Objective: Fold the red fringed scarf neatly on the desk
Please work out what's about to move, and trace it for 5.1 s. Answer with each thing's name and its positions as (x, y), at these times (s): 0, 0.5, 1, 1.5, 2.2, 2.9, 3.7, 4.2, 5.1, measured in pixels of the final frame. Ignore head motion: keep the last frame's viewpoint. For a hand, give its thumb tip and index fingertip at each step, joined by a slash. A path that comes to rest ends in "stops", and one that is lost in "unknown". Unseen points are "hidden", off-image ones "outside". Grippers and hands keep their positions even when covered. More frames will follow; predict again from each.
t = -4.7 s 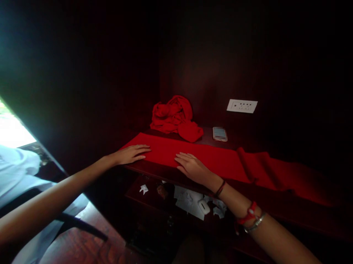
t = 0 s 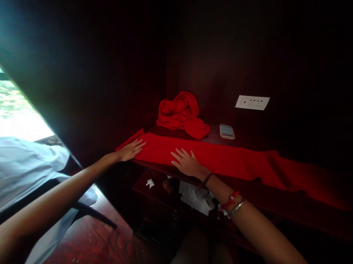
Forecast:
long red fringed scarf: (212, 158) (194, 155) (202, 155) (195, 153) (201, 155) (181, 148) (178, 147) (178, 147) (193, 159)
left hand: (142, 149)/(145, 142) (167, 148)/(167, 142) (192, 151)/(192, 142) (174, 149)/(177, 142) (196, 152)/(195, 145) unknown

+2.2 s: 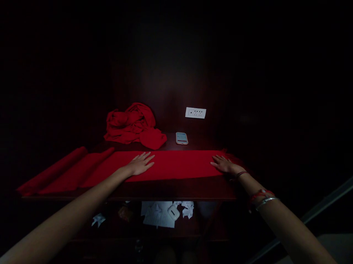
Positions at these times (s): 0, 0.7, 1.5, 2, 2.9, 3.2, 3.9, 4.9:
long red fringed scarf: (160, 165) (139, 163) (134, 162) (135, 163) (152, 172) (151, 171) (158, 185) (176, 159)
right hand: (210, 162)/(212, 156) (209, 154)/(205, 151) (216, 149)/(214, 148) (195, 153)/(202, 150) (184, 155)/(180, 151) (175, 181)/(170, 169) (184, 174)/(183, 164) (195, 153)/(194, 149)

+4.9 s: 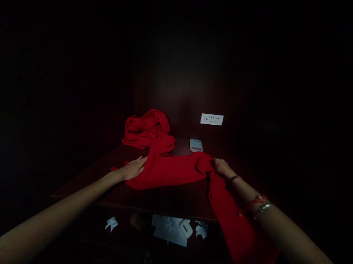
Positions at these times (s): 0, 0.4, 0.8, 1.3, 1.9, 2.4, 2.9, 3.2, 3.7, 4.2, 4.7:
long red fringed scarf: (190, 168) (183, 167) (177, 169) (180, 173) (178, 170) (168, 170) (165, 175) (163, 172) (155, 167) (154, 168) (151, 169)
left hand: (145, 167)/(150, 156) (126, 167)/(130, 162) (146, 168)/(145, 157) (132, 169)/(135, 160) (163, 168)/(164, 158) (152, 170)/(154, 162) (178, 173)/(181, 164) (160, 172)/(165, 163) (193, 171)/(194, 164) (193, 171)/(193, 164) unknown
right hand: (211, 164)/(210, 159) (215, 169)/(214, 156) (199, 175)/(193, 164) (219, 171)/(211, 169) (218, 176)/(220, 169) (220, 168)/(220, 163) (233, 175)/(232, 168) (241, 173)/(245, 167) (246, 162)/(240, 151) (247, 170)/(241, 158) (224, 165)/(227, 160)

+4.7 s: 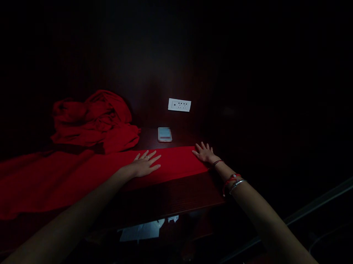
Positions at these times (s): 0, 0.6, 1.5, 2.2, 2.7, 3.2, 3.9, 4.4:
right hand: (192, 151)/(195, 146) (187, 163)/(185, 155) (212, 165)/(212, 158) (191, 176)/(184, 171) (183, 175)/(180, 171) (199, 175)/(192, 170) (184, 177)/(181, 166) (187, 167)/(187, 157)

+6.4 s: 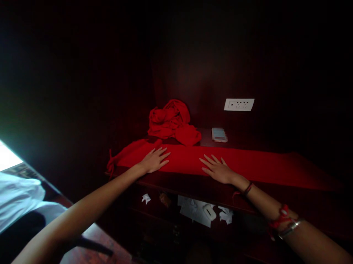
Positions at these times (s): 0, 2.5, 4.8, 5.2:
long red fringed scarf: (199, 159) (192, 161) (177, 158) (177, 156)
left hand: (166, 159)/(168, 151) (141, 157)/(144, 159) (219, 165)/(221, 157) (216, 162)/(217, 155)

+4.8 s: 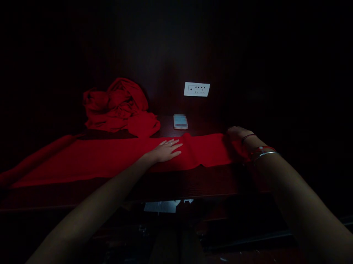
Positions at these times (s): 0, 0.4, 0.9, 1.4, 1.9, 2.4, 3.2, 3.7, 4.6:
long red fringed scarf: (132, 154) (133, 152) (132, 153) (127, 153) (131, 152) (125, 152) (124, 153) (126, 151) (130, 150)

